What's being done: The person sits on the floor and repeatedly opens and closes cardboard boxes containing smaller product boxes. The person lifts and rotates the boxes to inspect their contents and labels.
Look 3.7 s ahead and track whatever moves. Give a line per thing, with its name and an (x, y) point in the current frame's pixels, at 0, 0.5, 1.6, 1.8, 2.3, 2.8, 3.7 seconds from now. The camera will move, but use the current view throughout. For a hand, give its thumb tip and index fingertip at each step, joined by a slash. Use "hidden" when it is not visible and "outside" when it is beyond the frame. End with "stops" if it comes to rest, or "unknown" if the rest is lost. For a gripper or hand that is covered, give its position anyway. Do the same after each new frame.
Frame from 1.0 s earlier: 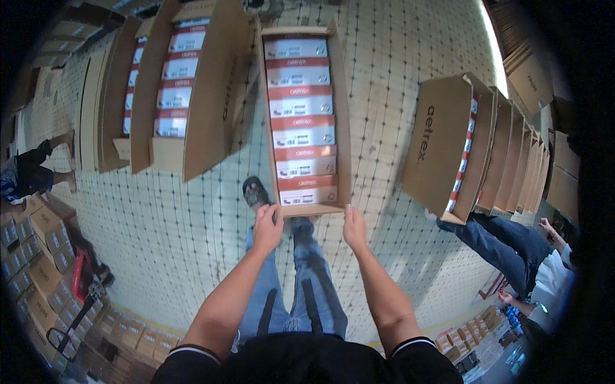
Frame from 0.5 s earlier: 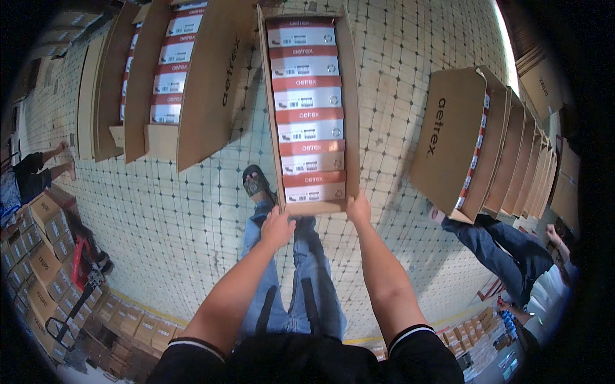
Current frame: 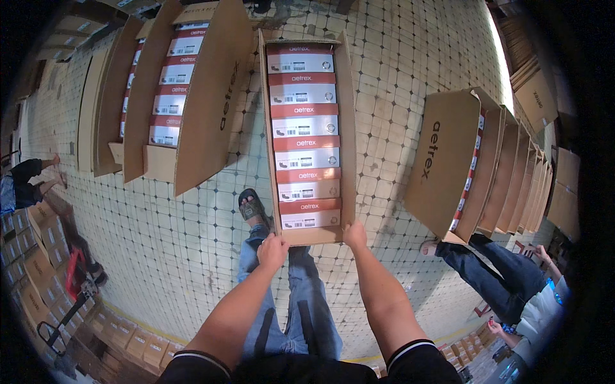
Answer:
left hand: (288, 245)/(284, 245) (288, 252)/(278, 218) (285, 247)/(278, 219) (288, 248)/(279, 220) (284, 247)/(280, 220) (288, 250)/(279, 221) (279, 238)/(273, 219)
right hand: (347, 226)/(350, 222) (346, 226)/(350, 223) (345, 228)/(349, 222) (345, 228)/(349, 222) (346, 230)/(349, 222) (346, 230)/(349, 223) (344, 241)/(345, 240)

